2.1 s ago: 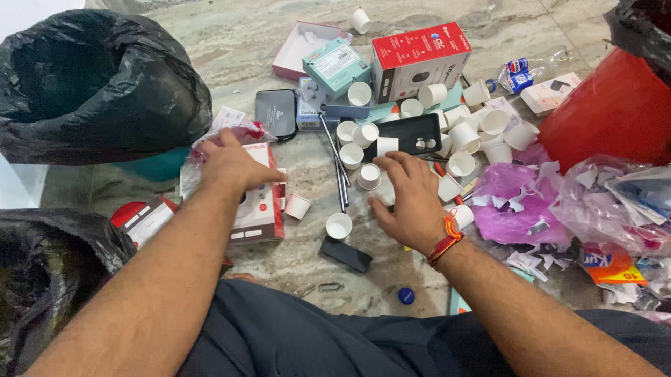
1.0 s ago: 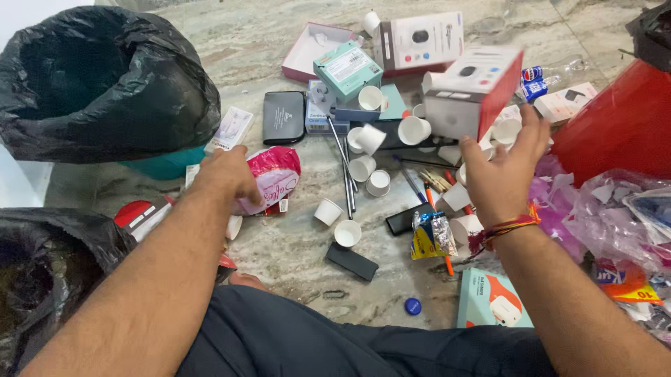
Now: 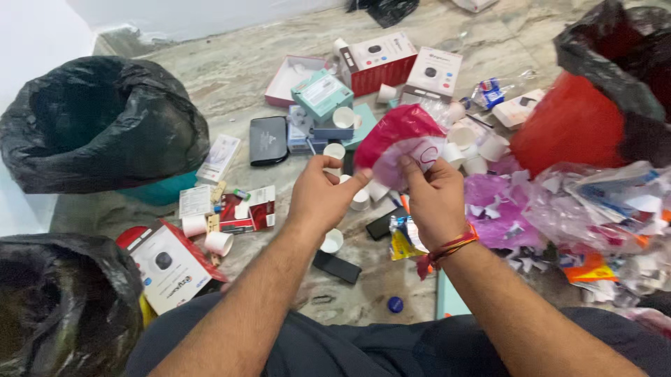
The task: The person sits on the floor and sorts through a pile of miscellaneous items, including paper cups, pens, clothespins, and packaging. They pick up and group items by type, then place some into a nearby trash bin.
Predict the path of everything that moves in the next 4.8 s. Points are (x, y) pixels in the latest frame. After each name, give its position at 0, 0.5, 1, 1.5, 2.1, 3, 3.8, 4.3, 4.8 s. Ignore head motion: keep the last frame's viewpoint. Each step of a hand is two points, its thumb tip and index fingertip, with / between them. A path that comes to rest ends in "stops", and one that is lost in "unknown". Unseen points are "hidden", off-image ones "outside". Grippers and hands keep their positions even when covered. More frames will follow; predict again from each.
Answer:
pink and clear plastic wrapper: (401, 145) (388, 172) (629, 157) (655, 186) (637, 187) (605, 188) stops
yellow and silver foil wrapper: (405, 237) (405, 237) (405, 237) (405, 237) (405, 237) (403, 227) (406, 181) (415, 173) (670, 124)
left hand: (372, 173)/(350, 166) (359, 177)/(362, 163) (437, 203)/(439, 176) (531, 236)/(538, 194) (417, 209)/(416, 168) (381, 198)/(374, 180) (385, 160)/(394, 169) (403, 160)/(403, 157) (460, 177)/(455, 162)
right hand: (404, 157)/(397, 155) (390, 187)/(387, 176) (632, 171)/(648, 143) (655, 225)/outside (552, 183)/(593, 124) (415, 211)/(421, 193) (426, 181)/(418, 174) (436, 166)/(426, 162) outside

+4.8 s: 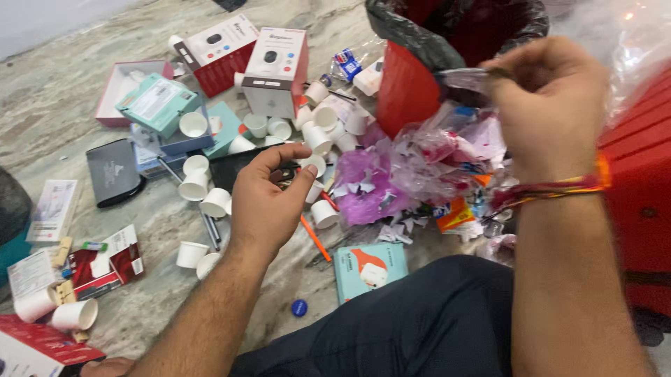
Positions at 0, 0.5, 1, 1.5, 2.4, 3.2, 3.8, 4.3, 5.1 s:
white paper cup: (192, 254) (192, 254) (192, 254) (192, 254) (192, 254) (145, 205) (149, 211) stops
white paper cup: (208, 266) (208, 266) (208, 266) (208, 266) (208, 266) (213, 226) (184, 219) (170, 220) (170, 220)
white paper cup: (36, 304) (36, 304) (36, 304) (36, 304) (36, 304) (36, 304) (36, 304) (36, 304) (92, 261)
left hand: (314, 171)/(308, 155) (340, 179)/(335, 158) (201, 234)/(197, 213) (224, 233)/(218, 202) (180, 238)/(192, 214) (158, 221)/(156, 211) (101, 251)/(92, 231) (52, 270)/(32, 257) (93, 246)/(87, 228)
right hand: (493, 79)/(497, 71) (495, 86)/(520, 56) (267, 212)/(269, 193) (290, 285)/(272, 245) (289, 211)/(284, 195) (220, 244)/(226, 234) (190, 233)/(199, 231) (189, 251)/(186, 232) (178, 238)/(174, 220)

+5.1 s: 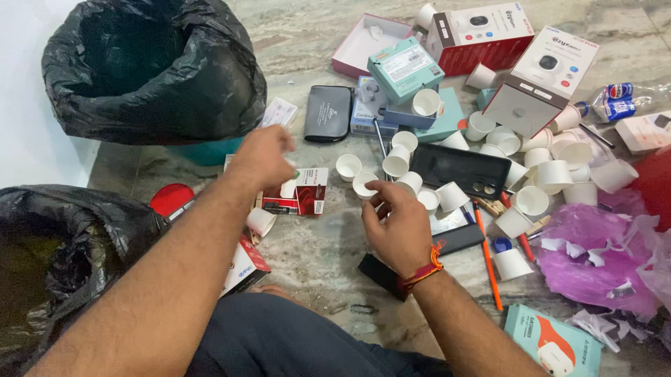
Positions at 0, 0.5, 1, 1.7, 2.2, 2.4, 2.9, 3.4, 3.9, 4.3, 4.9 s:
white paper cup: (287, 186) (312, 148) (321, 150) stops
white paper cup: (261, 221) (261, 221) (261, 221) (304, 193) (278, 204) (270, 214) (360, 129) (361, 143) stops
wooden clothespin: (255, 195) (255, 195) (255, 195) (255, 195) (255, 195) (255, 195) (255, 195) (255, 195) (282, 200) (307, 204) (346, 192)
left hand: (285, 172)/(286, 154) (303, 150)/(319, 132) (302, 185)/(280, 156) (316, 155)/(310, 154) (293, 206)/(276, 189) (281, 211)/(272, 198) (354, 132)/(359, 124) (258, 149)/(245, 143) (245, 204)/(234, 188) (312, 192)/(304, 192) (268, 167)/(274, 153)
right hand: (366, 204)/(368, 185) (373, 201)/(374, 183) (371, 197)/(374, 178) (383, 185)/(386, 169) (379, 185)/(384, 167) (378, 184)/(382, 168) (380, 183)/(382, 166) (372, 188)/(375, 175) (363, 195)/(364, 180) (352, 211)/(352, 194) (343, 231)/(340, 206)

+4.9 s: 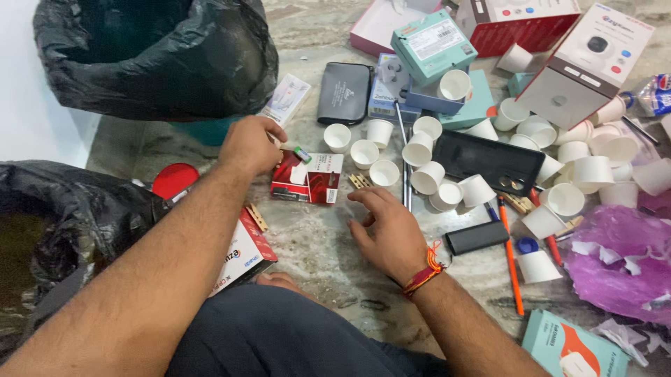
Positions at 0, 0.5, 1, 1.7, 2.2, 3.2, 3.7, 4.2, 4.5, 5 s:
wooden clothespin: (256, 218) (256, 218) (256, 218) (256, 218) hidden hidden (337, 194) (341, 194) (341, 194) (329, 199)
red and white card package: (307, 178) (307, 178) (307, 191) (311, 193) (311, 193) (311, 193) (317, 195) (321, 196) (265, 186) (257, 185)
small green battery: (302, 154) (297, 161) (301, 173) (302, 172) (302, 172) (302, 172) hidden hidden hidden hidden
left hand: (277, 155)/(284, 140) (290, 169)/(298, 157) (302, 166)/(297, 151) (270, 177)/(277, 160) (339, 194)/(349, 174) (255, 229)/(256, 205) (333, 209)/(328, 191) (317, 223)/(341, 176) (303, 212)/(303, 190) (329, 214)/(324, 192)
right hand: (352, 226)/(351, 199) (355, 219)/(355, 193) (355, 218)/(356, 193) (359, 218)/(358, 190) (365, 206)/(368, 185) (366, 205)/(365, 181) (376, 192)/(381, 177) (361, 224)/(358, 199) (362, 226)/(361, 221) (362, 213)/(368, 202)

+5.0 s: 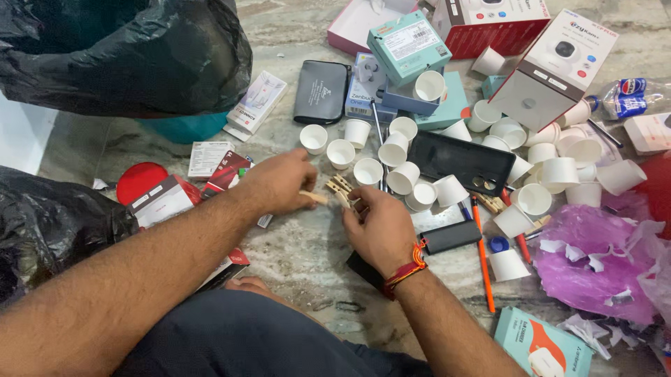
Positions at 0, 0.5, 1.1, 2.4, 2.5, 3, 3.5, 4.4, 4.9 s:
wooden clothespin: (337, 188) (337, 188) (337, 188) (321, 186) (325, 189) (332, 205) (319, 195) stops
wooden clothespin: (347, 203) (338, 204) (330, 207) (309, 197) stops
wooden clothespin: (313, 197) (307, 193) (306, 194) (299, 196) (297, 198) (301, 195) stops
left hand: (313, 212)/(308, 189) (305, 188)/(310, 172) (303, 219)/(312, 183) (293, 215)/(308, 170) (291, 222)/(311, 166) (303, 225)/(319, 176) (304, 221)/(310, 180) stops
right hand: (346, 212)/(353, 200) (344, 213)/(348, 200) (341, 216)/(347, 204) (322, 213)/(325, 178) (332, 214)/(337, 188) (338, 214)/(339, 201) (319, 210)/(333, 189) (347, 204)/(348, 192) (343, 203)/(351, 201)

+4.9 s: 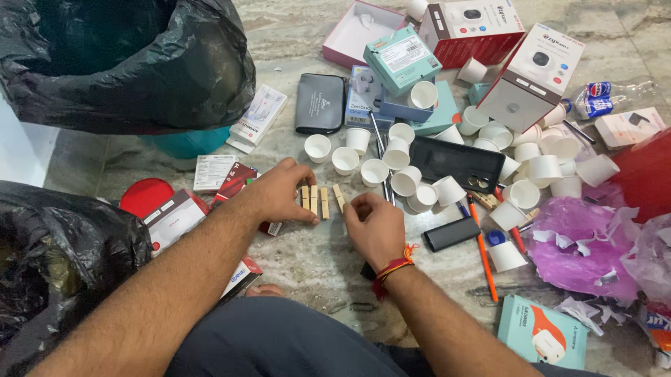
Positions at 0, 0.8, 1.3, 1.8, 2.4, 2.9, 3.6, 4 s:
wooden clothespin: (340, 198) (371, 206) stops
black phone case: (456, 164) (456, 164) (456, 164) (463, 170) (563, 138) (626, 128) (640, 143) (640, 143)
white paper cup: hidden hidden hidden hidden (533, 224) (533, 224) (533, 224) (525, 192)
left hand: (313, 226)/(312, 186) (422, 208)/(397, 157) (437, 183)/(417, 153) (446, 188)/(421, 153) (438, 191)/(416, 162) (442, 190)/(426, 164) (447, 197)/(431, 173) (444, 194)/(427, 175)
right hand: (347, 208)/(354, 205) (523, 224)/(522, 209) (500, 206)/(503, 186) (489, 200)/(491, 182) (620, 159)/(616, 151) (607, 163)/(623, 160) (512, 203)/(510, 193) (499, 195)/(497, 173)

